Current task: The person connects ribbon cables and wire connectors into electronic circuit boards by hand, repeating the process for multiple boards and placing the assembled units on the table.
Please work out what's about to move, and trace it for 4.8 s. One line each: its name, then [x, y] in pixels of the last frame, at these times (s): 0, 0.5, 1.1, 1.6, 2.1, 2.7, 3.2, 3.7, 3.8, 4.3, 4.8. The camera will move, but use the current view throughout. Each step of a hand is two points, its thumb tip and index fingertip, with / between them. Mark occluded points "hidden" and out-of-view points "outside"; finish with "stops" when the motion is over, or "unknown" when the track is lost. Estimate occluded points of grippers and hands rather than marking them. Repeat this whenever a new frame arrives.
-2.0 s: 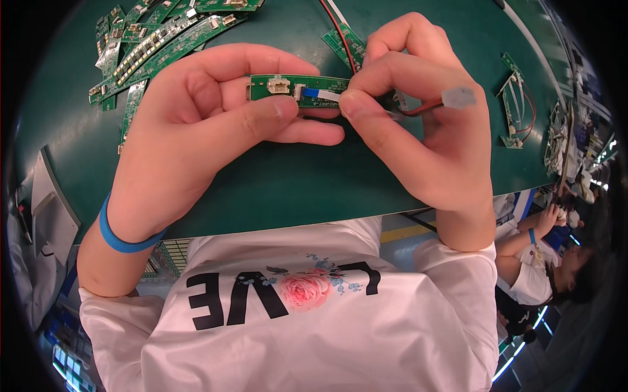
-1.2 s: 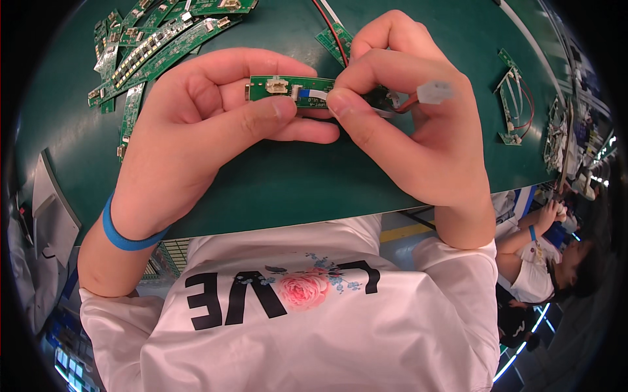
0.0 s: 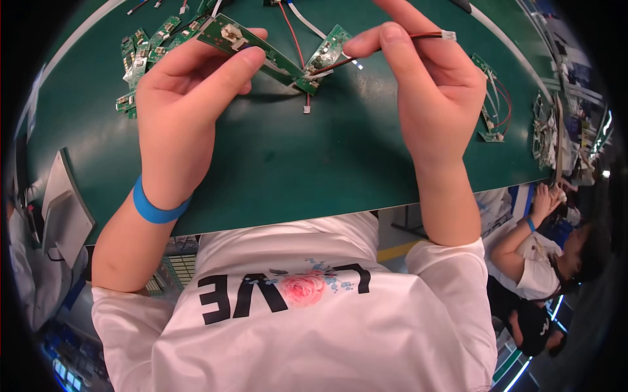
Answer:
long green circuit board with USB port: [253, 49] [206, 27] [176, 25] [193, 22] [174, 31] [193, 34] [195, 35] [202, 46] [210, 44] [228, 77] [315, 115]
green circuit board with ribbon cable and wires: [324, 59] [294, 89] [307, 77] [289, 96] [316, 107] [343, 98] [329, 98] [281, 140] [250, 153] [273, 135] [295, 119]
left hand: [248, 58]/[255, 35] [193, 47]/[193, 17] [151, 44]/[155, 17] [175, 34]/[187, 4] [181, 40]/[176, 10] [191, 43]/[200, 15] [194, 41]/[203, 17] [209, 60]/[203, 31] [215, 58]/[211, 30] [218, 81]/[223, 37] [252, 113]/[314, 83]
right hand: [381, 24]/outside [324, 4]/outside [412, 15]/outside outside [447, 15]/outside [543, 169]/[565, 91] [503, 124]/[513, 70] [360, 42]/outside [322, 47]/outside [236, 129]/[249, 97] [252, 125]/[256, 121]

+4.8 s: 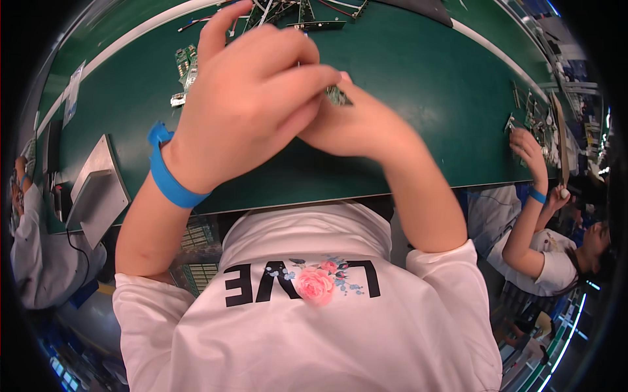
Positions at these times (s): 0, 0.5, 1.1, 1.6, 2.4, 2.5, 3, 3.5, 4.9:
long green circuit board with USB port: [334, 93] [294, 67] [276, 54] [262, 41] [289, 73] [291, 72] [289, 72] [266, 57] [297, 50]
green circuit board with ribbon cable and wires: [318, 115] [332, 107] [332, 107] [324, 75] [351, 59] [358, 54] [351, 56] [323, 93] [303, 107]
left hand: [294, 94]/[332, 73] [291, 73]/[284, 67] [277, 55]/[279, 48] [271, 44]/[273, 35] [291, 96]/[299, 61] [290, 94]/[298, 62] [284, 88]/[295, 67] [267, 62]/[273, 36] [285, 66]/[329, 57]
right hand: [286, 117]/[288, 117] [337, 133]/[339, 106] [261, 143]/[258, 132] [336, 15]/[309, 27] [316, 68]/[315, 51] [318, 69]/[317, 53] [312, 73]/[313, 61] [365, 36]/[351, 26] [327, 88]/[327, 85]

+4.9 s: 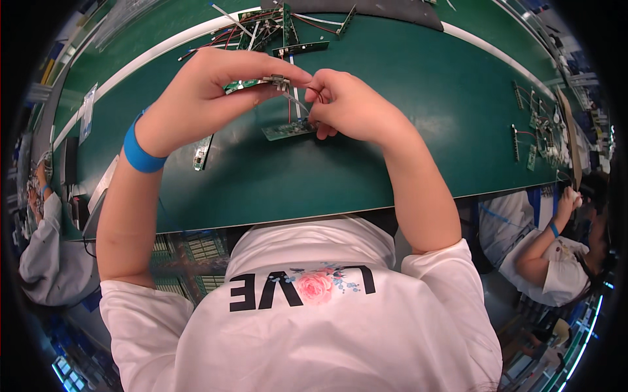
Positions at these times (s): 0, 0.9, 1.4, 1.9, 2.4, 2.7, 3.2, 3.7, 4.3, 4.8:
long green circuit board with USB port: [270, 81] [244, 61] [263, 77] [242, 73] [248, 76] [269, 86] [235, 72] [261, 85] [268, 88] [270, 92]
green circuit board with ribbon cable and wires: [289, 129] [312, 123] [298, 110] [258, 100] [314, 147] [339, 139] [348, 93] [308, 152] [266, 133] [269, 123]
left hand: [262, 96]/[298, 84] [238, 63]/[245, 30] [248, 73]/[257, 40] [224, 69]/[232, 52] [237, 82]/[249, 57] [262, 92]/[276, 72] [223, 76]/[230, 48] [252, 84]/[257, 69] [258, 93]/[260, 71] [262, 101]/[259, 71]
right hand: [312, 109]/[313, 106] [376, 25]/[340, 21] [364, 41]/[339, 29] [292, 130]/[302, 101] [338, 133]/[322, 127] [350, 124]/[337, 128] [331, 117]/[329, 124] [328, 131]/[350, 144] [272, 96]/[274, 89] [281, 91]/[279, 88]

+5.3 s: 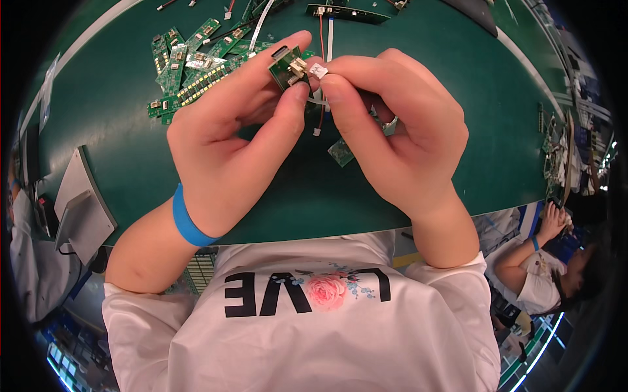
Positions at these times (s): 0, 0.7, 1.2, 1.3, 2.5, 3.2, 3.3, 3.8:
long green circuit board with USB port: [289, 69] [289, 68] [307, 82] [305, 78] [511, 89] stops
green circuit board with ribbon cable and wires: [353, 144] [364, 119] [331, 126] [331, 123] [505, 130] stops
long green circuit board with USB port: hidden hidden hidden hidden [296, 106] [337, 67] [340, 93] [321, 186]
left hand: [287, 99]/[291, 42] [276, 100]/[293, 46] [289, 113]/[323, 69] [297, 111]/[328, 67] [282, 94]/[275, 73] [329, 130]/[323, 113] [318, 120]/[325, 79] [315, 196]/[313, 186]
right hand: [331, 88]/[324, 77] [335, 91]/[335, 83] [345, 102]/[351, 97] [347, 99]/[352, 95] [327, 78]/[335, 50] [337, 86]/[333, 117] [354, 98]/[348, 124] [354, 174]/[356, 181]

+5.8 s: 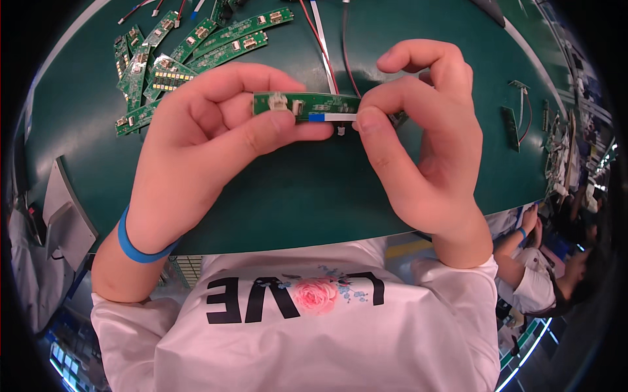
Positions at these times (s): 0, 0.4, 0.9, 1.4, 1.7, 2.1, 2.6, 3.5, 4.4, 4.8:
long green circuit board with USB port: [306, 106] [303, 97] [303, 98] [302, 98] [303, 98] [304, 100] [306, 99] [309, 97] [255, 83] [219, 106]
green circuit board with ribbon cable and wires: [394, 118] [397, 116] [393, 121] [394, 119] [395, 119] [395, 120] [394, 120] [394, 126] [334, 178] [304, 170]
left hand: [282, 122]/[295, 84] [274, 106]/[294, 76] stops
right hand: [369, 115]/[367, 115] [358, 107]/[357, 107] [355, 112]/[353, 108] [357, 109]/[353, 106] [356, 110]/[352, 107] [356, 110]/[351, 108] [354, 108]/[350, 105] [354, 112]/[350, 110] [313, 101]/[342, 109] [327, 72]/[348, 98]

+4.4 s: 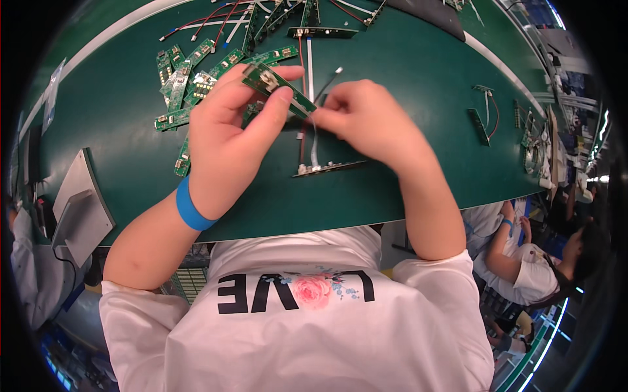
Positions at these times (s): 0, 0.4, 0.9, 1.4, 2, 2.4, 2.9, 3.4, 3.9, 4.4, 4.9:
long green circuit board with USB port: [280, 91] [266, 95] [298, 123] [333, 124] [363, 65] [303, 26] [270, 42] [315, 90] [313, 88] [322, 99] [386, 92]
green circuit board with ribbon cable and wires: [331, 169] [308, 161] [308, 161] [320, 191] [342, 121] [330, 115] [304, 115] [337, 104] [371, 95] [402, 88] [411, 144]
left hand: [283, 94]/[294, 78] [264, 99]/[282, 68] [301, 124]/[340, 97] [333, 136]/[369, 108] [343, 88]/[357, 73] [306, 50]/[319, 32] [286, 60]/[296, 35] [311, 134]/[322, 58] [300, 114]/[323, 57] [299, 125]/[332, 67] [283, 120]/[295, 76]
right hand: [313, 113]/[334, 121] [322, 92]/[338, 113] [298, 71]/[278, 94] [298, 87]/[262, 90] [297, 214]/[283, 197] [269, 163]/[264, 154] [310, 104]/[308, 97] [346, 104]/[353, 91] [351, 104]/[356, 86] [347, 116]/[356, 101] [415, 87]/[417, 88]

